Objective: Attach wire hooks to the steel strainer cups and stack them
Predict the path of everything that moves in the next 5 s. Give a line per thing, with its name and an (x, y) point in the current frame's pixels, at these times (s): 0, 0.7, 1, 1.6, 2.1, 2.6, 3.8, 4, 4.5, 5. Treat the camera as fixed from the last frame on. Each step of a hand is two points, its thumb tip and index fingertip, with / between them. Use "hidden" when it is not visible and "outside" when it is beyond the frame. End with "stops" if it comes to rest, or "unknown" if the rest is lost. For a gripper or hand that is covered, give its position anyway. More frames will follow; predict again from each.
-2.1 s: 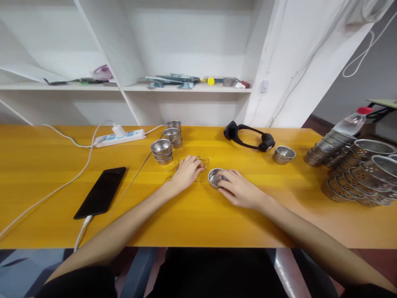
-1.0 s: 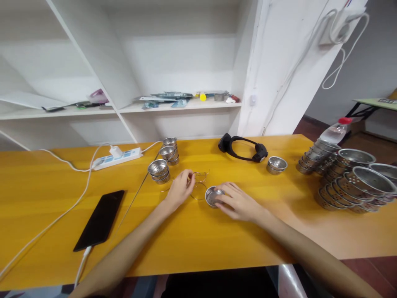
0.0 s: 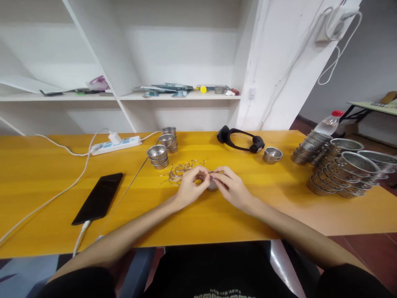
thin curved wire hook: (210, 173) (216, 173) (214, 176) (208, 185) (208, 186) (208, 185) (208, 185) (208, 186) (205, 186) (204, 186)
left hand: (210, 176)/(208, 177) (213, 194)/(211, 167) (218, 189)/(212, 163) (213, 185)/(211, 166) (214, 188)/(212, 167) (214, 189)/(211, 166) (216, 190)/(211, 167) stops
right hand: (215, 180)/(207, 176) (216, 173)/(215, 174) (214, 178)/(216, 181) (209, 188)/(211, 190) (210, 190)/(208, 191) (211, 189)/(211, 191) (210, 190)/(210, 192) (210, 189)/(210, 192) (207, 189)/(211, 192) (205, 187)/(210, 193)

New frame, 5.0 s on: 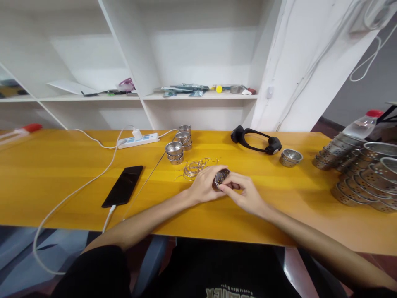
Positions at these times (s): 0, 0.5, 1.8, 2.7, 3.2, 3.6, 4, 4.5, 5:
small perforated steel strainer cup: (221, 178) (221, 178) (220, 178) (220, 176) (222, 176) (220, 180) (220, 188) (224, 187) (223, 183)
left hand: (231, 191)/(227, 168) (230, 191)/(226, 168) (229, 188)/(225, 168) (229, 186)/(224, 174) (229, 187)/(225, 172) (227, 190)/(224, 170) (226, 196)/(228, 178) (230, 196)/(228, 174) (232, 196)/(224, 168)
right hand: (220, 185)/(224, 191) (220, 184)/(228, 193) (221, 181)/(223, 191) (224, 177)/(225, 186) (224, 179)/(225, 188) (228, 187)/(227, 186) (222, 192)/(225, 194) (230, 183)/(229, 183) (236, 174)/(234, 169)

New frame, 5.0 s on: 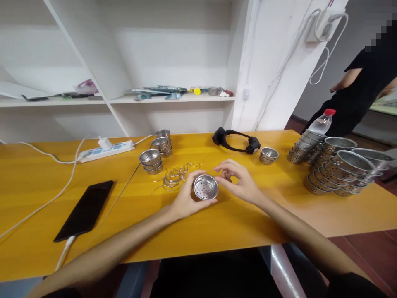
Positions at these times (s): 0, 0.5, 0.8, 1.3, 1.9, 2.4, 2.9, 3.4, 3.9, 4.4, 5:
small perforated steel strainer cup: (205, 188) (207, 190) (208, 195) (207, 190) (207, 189) (206, 190) (205, 195) (207, 187) (208, 185) (208, 185) (206, 180)
left hand: (215, 201)/(205, 172) (215, 206)/(207, 173) (217, 213)/(211, 180) (215, 207)/(208, 175) (213, 203)/(205, 174) (212, 204)/(209, 175) (212, 204)/(213, 181) (212, 201)/(211, 181) (213, 200)/(208, 180) (213, 200)/(208, 182) (213, 196)/(200, 176)
right hand: (216, 178)/(215, 173) (211, 198)/(209, 187) (208, 201)/(210, 203) (211, 185)/(216, 189) (213, 183)/(211, 186) (208, 192)/(207, 194) (204, 194)/(208, 203) (205, 191)/(209, 202) (206, 187)/(209, 199) stops

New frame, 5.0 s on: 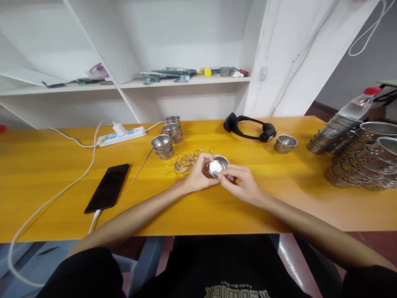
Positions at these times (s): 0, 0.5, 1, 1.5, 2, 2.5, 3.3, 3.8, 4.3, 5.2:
small perforated steel strainer cup: (218, 167) (216, 168) (212, 168) (216, 170) (219, 174) (222, 179) (196, 148) (198, 128) (194, 127) (189, 128)
left hand: (225, 184)/(212, 163) (224, 184)/(214, 167) (224, 182)/(215, 167) (225, 186)/(212, 167) (225, 192)/(213, 168) (225, 197)/(219, 168) (203, 153)/(196, 138) (202, 128)/(196, 126) (204, 136)/(198, 128) (229, 174)/(232, 172)
right hand: (219, 176)/(222, 185) (217, 175)/(222, 184) (218, 175)/(222, 183) (232, 164)/(228, 164) (226, 170)/(226, 172) (224, 170)/(227, 166) (225, 166)/(224, 163) (225, 173)/(220, 169) (223, 176)/(222, 174) (280, 144)/(278, 145)

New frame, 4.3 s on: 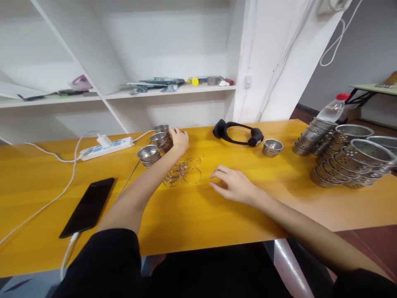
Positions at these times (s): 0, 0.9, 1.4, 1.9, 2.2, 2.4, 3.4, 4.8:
small perforated steel strainer cup: (273, 147) (267, 145) (268, 141) (217, 164) (211, 170) (210, 170) (210, 175) (211, 175)
thin curved wire hook: (194, 175) (194, 175) (194, 175) (194, 175) (195, 173) (195, 171) (210, 172) (210, 173)
left hand: (194, 142)/(187, 135) (219, 180)/(222, 178) (218, 179)/(222, 176) (193, 168)/(196, 169) (195, 168)/(195, 169) (193, 166)/(195, 168) (214, 173)/(211, 162) (218, 186)/(215, 164)
right hand: (212, 183)/(211, 181) (267, 147)/(266, 149) (264, 147)/(266, 141) (222, 169)/(218, 174) (216, 177)/(212, 181) (215, 178)/(211, 182) (215, 173)/(215, 174) (213, 167)/(223, 178)

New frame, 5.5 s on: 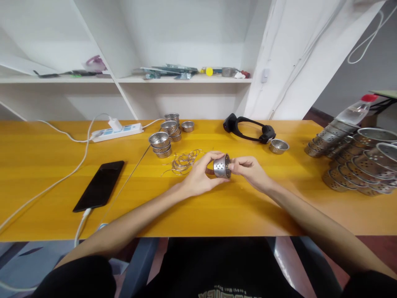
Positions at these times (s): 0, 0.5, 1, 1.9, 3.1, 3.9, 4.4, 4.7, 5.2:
small perforated steel strainer cup: (222, 166) (222, 165) (222, 167) (224, 168) (224, 171) (222, 180) (222, 170) (223, 172) (217, 165)
left hand: (230, 180)/(224, 157) (230, 179)/(223, 156) (229, 183)/(226, 160) (230, 183)/(226, 157) (225, 180)/(221, 163) (221, 172)/(218, 169) (228, 179)/(226, 159) (231, 189)/(232, 162) (221, 171)/(225, 154)
right hand: (228, 165)/(240, 175) (228, 165)/(235, 176) (225, 174)/(229, 175) (230, 165)/(230, 158) (221, 184)/(219, 166) (220, 191)/(217, 174) (218, 182)/(219, 168) (216, 184)/(218, 166) (218, 182)/(217, 159)

